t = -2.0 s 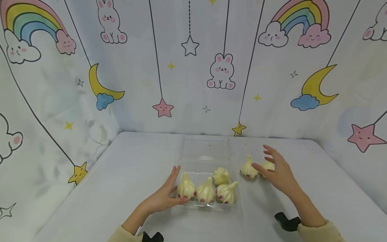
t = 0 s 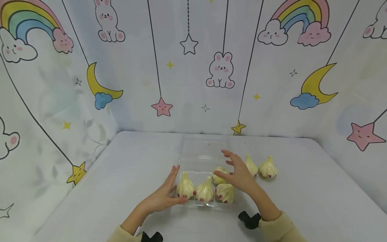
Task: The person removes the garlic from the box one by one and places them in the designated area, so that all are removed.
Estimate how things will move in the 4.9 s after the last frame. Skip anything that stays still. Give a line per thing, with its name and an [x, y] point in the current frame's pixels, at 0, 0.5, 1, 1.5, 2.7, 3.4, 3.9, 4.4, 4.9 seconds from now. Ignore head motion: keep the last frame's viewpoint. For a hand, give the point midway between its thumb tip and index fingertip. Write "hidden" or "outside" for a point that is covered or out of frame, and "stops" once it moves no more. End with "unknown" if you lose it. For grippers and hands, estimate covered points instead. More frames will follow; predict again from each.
pale yellow garlic bulb: [220, 176] [220, 176] [220, 176] [220, 176] [216, 173] [218, 171] [219, 172] [227, 167] [236, 162]
right hand: [219, 162] [215, 165] [214, 165] [214, 168] [215, 174] [216, 172] [217, 173] [225, 168] [234, 163]

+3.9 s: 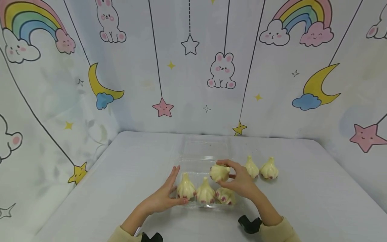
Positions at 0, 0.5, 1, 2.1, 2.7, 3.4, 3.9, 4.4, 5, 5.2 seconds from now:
pale yellow garlic bulb: [220, 173] [228, 168] [237, 163] [260, 158] [271, 158] [287, 159] [290, 161] [291, 167] [289, 171] [289, 172]
right hand: [218, 174] [226, 169] [235, 164] [259, 157] [271, 156] [288, 156] [292, 159] [295, 165] [293, 170] [291, 170]

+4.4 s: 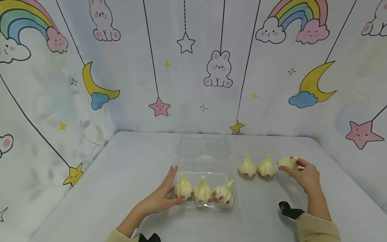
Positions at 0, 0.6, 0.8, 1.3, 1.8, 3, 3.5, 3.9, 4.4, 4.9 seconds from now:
pale yellow garlic bulb: [288, 165] [286, 169] [285, 170] [283, 174] stops
right hand: [292, 163] [289, 168] [288, 168] [288, 165] [290, 159] [256, 150] [236, 154] [218, 161] [197, 167] [183, 176]

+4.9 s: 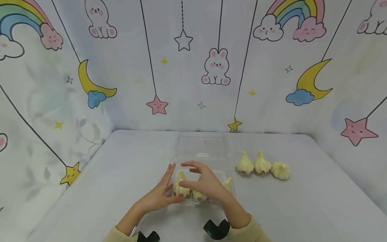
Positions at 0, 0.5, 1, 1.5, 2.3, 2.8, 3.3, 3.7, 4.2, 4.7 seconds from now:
pale yellow garlic bulb: [182, 186] [182, 186] [181, 186] [180, 185] [181, 182] [194, 176] [206, 174] [218, 172] [232, 172] [245, 171]
right hand: [181, 174] [177, 178] [175, 182] [173, 183] [178, 182] [193, 177] [207, 172] [219, 170] [233, 170] [247, 171]

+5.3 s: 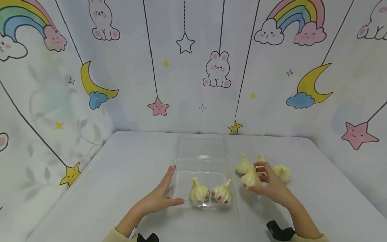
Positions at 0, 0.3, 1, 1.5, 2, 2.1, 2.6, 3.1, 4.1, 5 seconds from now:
right hand: [253, 176] [251, 180] [252, 180] [253, 179] [251, 179] [251, 179] [251, 177] [254, 172] [241, 167] [215, 172]

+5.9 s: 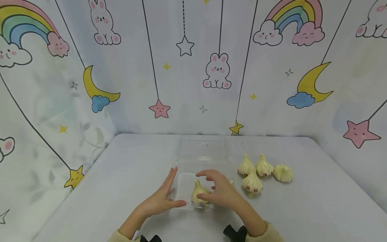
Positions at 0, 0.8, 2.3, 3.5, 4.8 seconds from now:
pale yellow garlic bulb: [201, 194] [196, 192] [221, 178] [253, 173] [274, 175]
right hand: [197, 187] [190, 192] [220, 174] [254, 169] [273, 168]

